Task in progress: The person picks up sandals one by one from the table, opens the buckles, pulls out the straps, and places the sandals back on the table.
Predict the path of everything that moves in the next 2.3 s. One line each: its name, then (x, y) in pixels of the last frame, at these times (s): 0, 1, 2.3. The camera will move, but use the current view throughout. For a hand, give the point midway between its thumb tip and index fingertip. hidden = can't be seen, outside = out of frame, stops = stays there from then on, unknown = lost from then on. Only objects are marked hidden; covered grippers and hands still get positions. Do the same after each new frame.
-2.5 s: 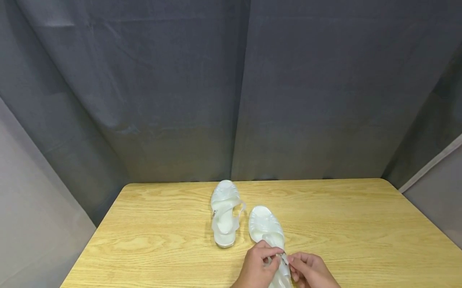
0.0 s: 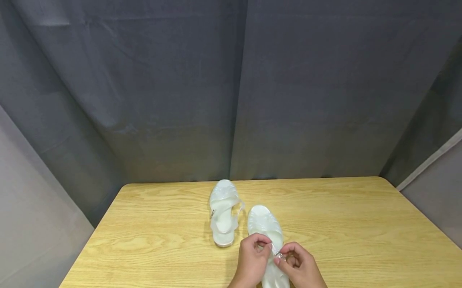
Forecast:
white translucent sandal with metal buckle: (271, 245) (271, 245) (263, 221)
left hand: (278, 241) (271, 246) (267, 233)
right hand: (282, 253) (284, 252) (279, 230)

